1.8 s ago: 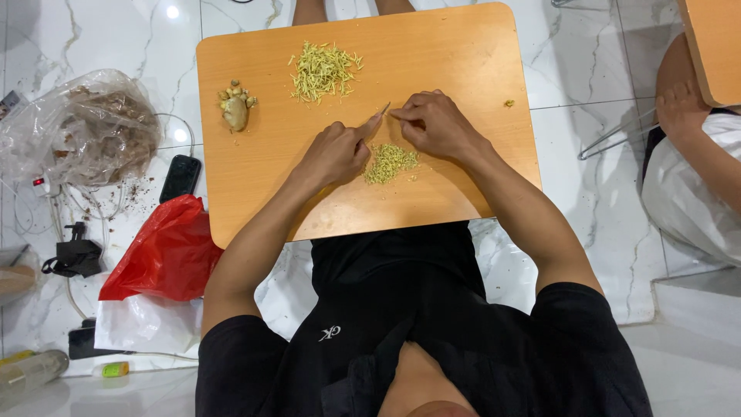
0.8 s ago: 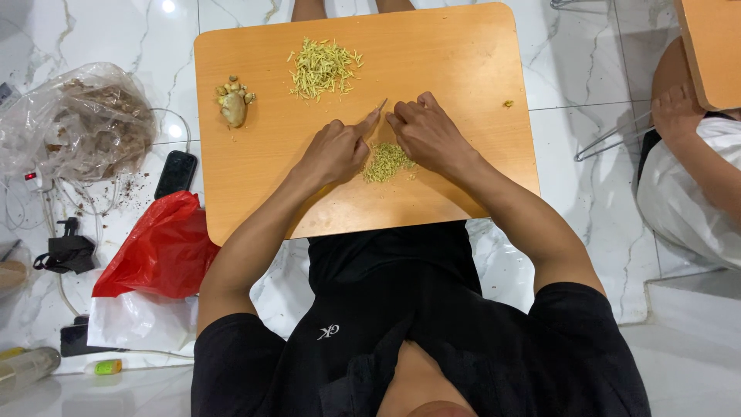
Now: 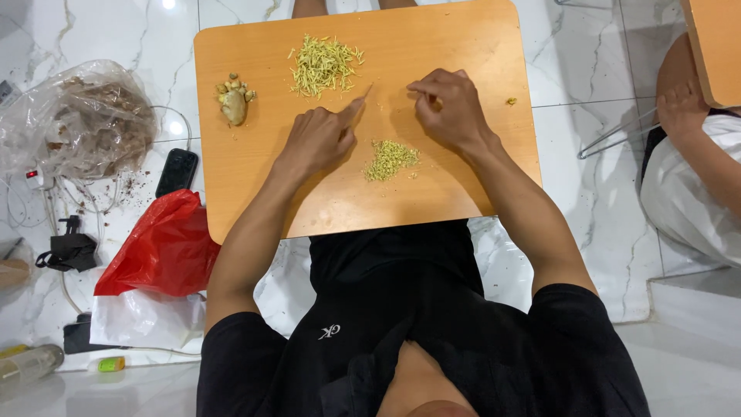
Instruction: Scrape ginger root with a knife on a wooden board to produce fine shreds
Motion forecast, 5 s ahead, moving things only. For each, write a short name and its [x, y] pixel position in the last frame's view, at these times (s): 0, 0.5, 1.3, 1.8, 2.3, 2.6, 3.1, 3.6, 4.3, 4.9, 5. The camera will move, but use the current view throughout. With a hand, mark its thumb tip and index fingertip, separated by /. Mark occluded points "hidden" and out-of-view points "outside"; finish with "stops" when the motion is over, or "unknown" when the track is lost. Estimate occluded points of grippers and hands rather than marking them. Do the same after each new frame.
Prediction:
small knife with yellow handle: [357, 104] [372, 122] [372, 143] [321, 93] [330, 76] [332, 74] [337, 87] [370, 110] [376, 112] [375, 121] [376, 121]
left hand: [342, 133]/[358, 98] [358, 131]/[378, 124] [358, 156]/[381, 153] [327, 100]/[340, 78] [326, 82]/[322, 86] [324, 84]/[323, 79] [329, 90]/[333, 83] [382, 117]/[382, 119] [361, 133]/[377, 107] [365, 144]/[375, 120] [366, 143]/[376, 119]
right hand: [422, 97]/[407, 93] [415, 97]/[407, 91] [404, 142]/[401, 140] [396, 142]/[393, 141] [398, 148]/[390, 144] [399, 142]/[390, 139] [392, 134]/[391, 126] [391, 122]/[384, 125] [399, 120]/[395, 108] [397, 119]/[398, 117] [396, 119]/[397, 116]

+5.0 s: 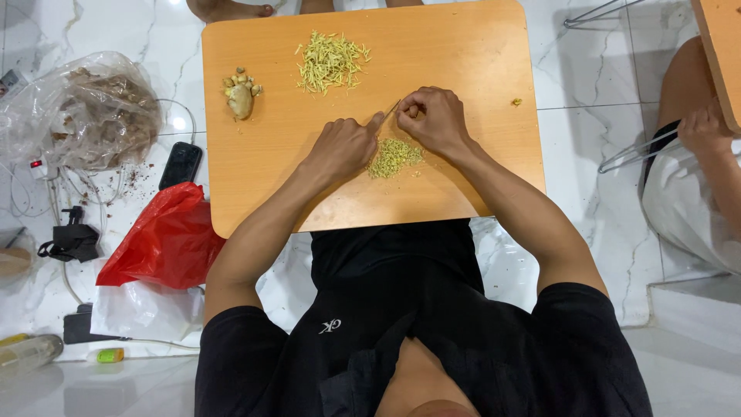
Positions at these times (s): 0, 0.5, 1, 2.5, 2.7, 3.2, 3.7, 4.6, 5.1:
small knife with yellow handle: [381, 118] [382, 116] [382, 116] [379, 117] [383, 118] [381, 120] [383, 125] [385, 127] [365, 133]
small bunch of ginger strips: [397, 110] [396, 109] [395, 109] [396, 111] [396, 111] [396, 116] [399, 115] [403, 116] [396, 128]
left hand: [370, 140]/[381, 116] [369, 137]/[381, 120] [369, 137]/[376, 127] [369, 139]/[379, 123] [371, 141]/[380, 123] [369, 137]/[378, 127] [370, 142]/[375, 144] [363, 143]/[378, 132] [355, 133]/[365, 129]

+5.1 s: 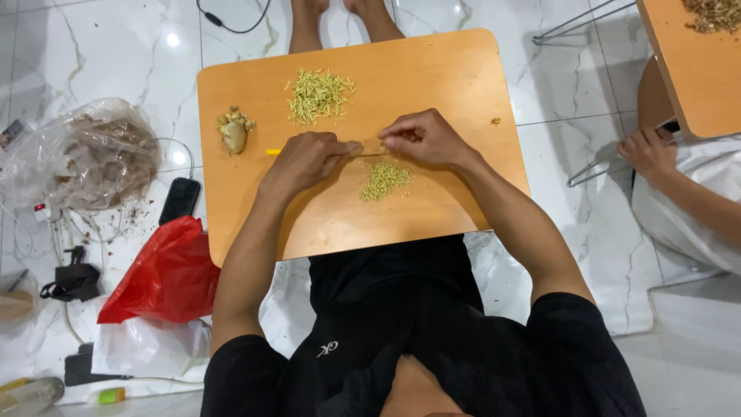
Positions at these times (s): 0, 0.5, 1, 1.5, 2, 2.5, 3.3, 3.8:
small knife with yellow handle: [353, 155] [308, 100] [326, 106] [326, 102] [323, 93] [318, 83] [333, 97] [371, 132]
left hand: [344, 156]/[353, 151] [314, 116]/[307, 117] [319, 114]/[324, 115] [320, 109]/[315, 105] [316, 94]/[313, 93] [306, 91]/[312, 86] [327, 100]/[340, 95] [366, 126]/[374, 124]
right hand: [387, 141]/[381, 140] [383, 152]/[379, 155] [382, 151]/[381, 152] [380, 147]/[375, 143] [376, 135]/[380, 138] [382, 130]/[376, 127] [384, 118]/[376, 113] [379, 132]/[375, 126]

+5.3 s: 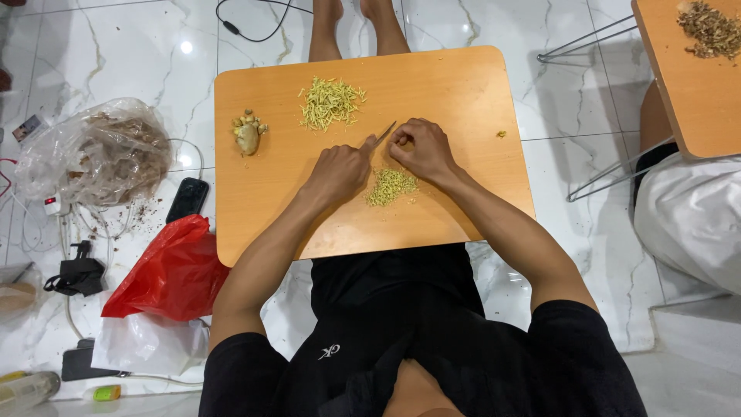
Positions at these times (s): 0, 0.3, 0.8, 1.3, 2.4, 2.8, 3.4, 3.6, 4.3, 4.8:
left hand: [362, 165]/[372, 141] [363, 167]/[374, 144] [363, 162]/[373, 147] [365, 164]/[376, 147] [365, 167]/[375, 149] [364, 167]/[376, 149] [366, 170]/[376, 154] [366, 170]/[378, 151] [367, 171]/[380, 152] [365, 171]/[376, 160]

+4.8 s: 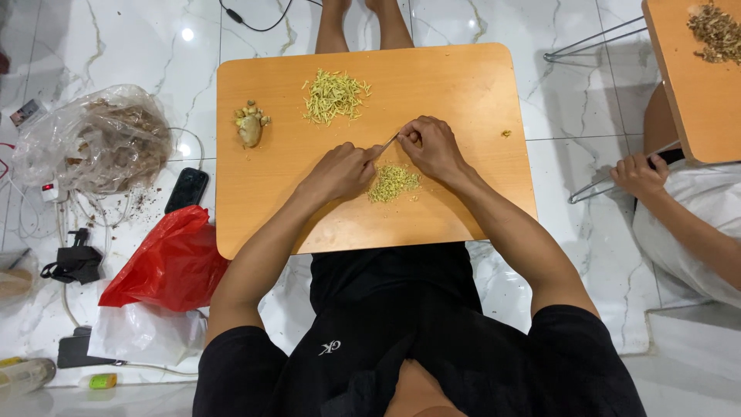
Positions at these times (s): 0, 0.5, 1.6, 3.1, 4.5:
small knife with yellow handle: [382, 147] [375, 153] [333, 111] [382, 155] [383, 147]
left hand: [368, 168]/[379, 157] [358, 155]/[370, 156] [318, 122]/[324, 110] [379, 144]/[389, 142] [367, 165]/[378, 150]
right hand: [404, 142]/[403, 141] [417, 125]/[408, 122] [394, 146]/[392, 143] [396, 142]/[386, 144] [401, 149]/[403, 144]

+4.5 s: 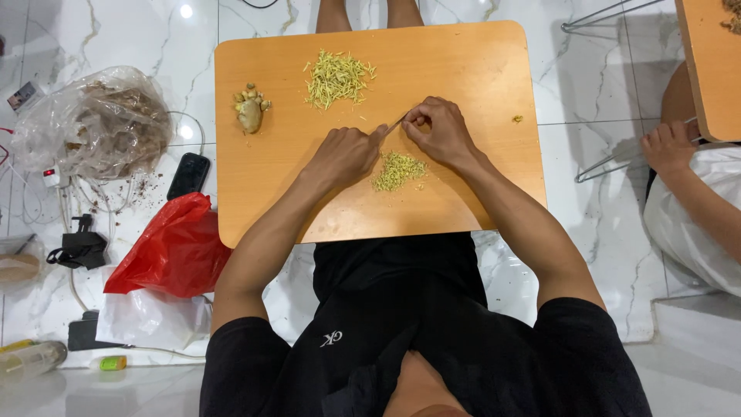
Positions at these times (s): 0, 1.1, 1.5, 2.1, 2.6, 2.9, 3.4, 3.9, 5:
small knife with yellow handle: [388, 129] [388, 132] [389, 133] [387, 133] [388, 132] [389, 132] [381, 115] [373, 120] [387, 130]
small bunch of ginger strips: [403, 120] [405, 121] [405, 122] [405, 121] [405, 120] [406, 120] [411, 104] [405, 114] [403, 118]
left hand: [371, 148]/[382, 132] [373, 149]/[377, 142] [372, 149]/[379, 139] [372, 149]/[381, 140] [374, 149]/[381, 139] [372, 147]/[383, 140] [364, 127]/[382, 110] [357, 133]/[372, 116] [373, 148]/[381, 140]
right hand: [407, 130]/[410, 125] [409, 131]/[409, 125] [411, 129]/[411, 124] [411, 130]/[410, 126] [413, 129]/[412, 125] [413, 129]/[412, 126] [431, 111]/[422, 104] [417, 124]/[414, 117] [410, 124]/[410, 122]

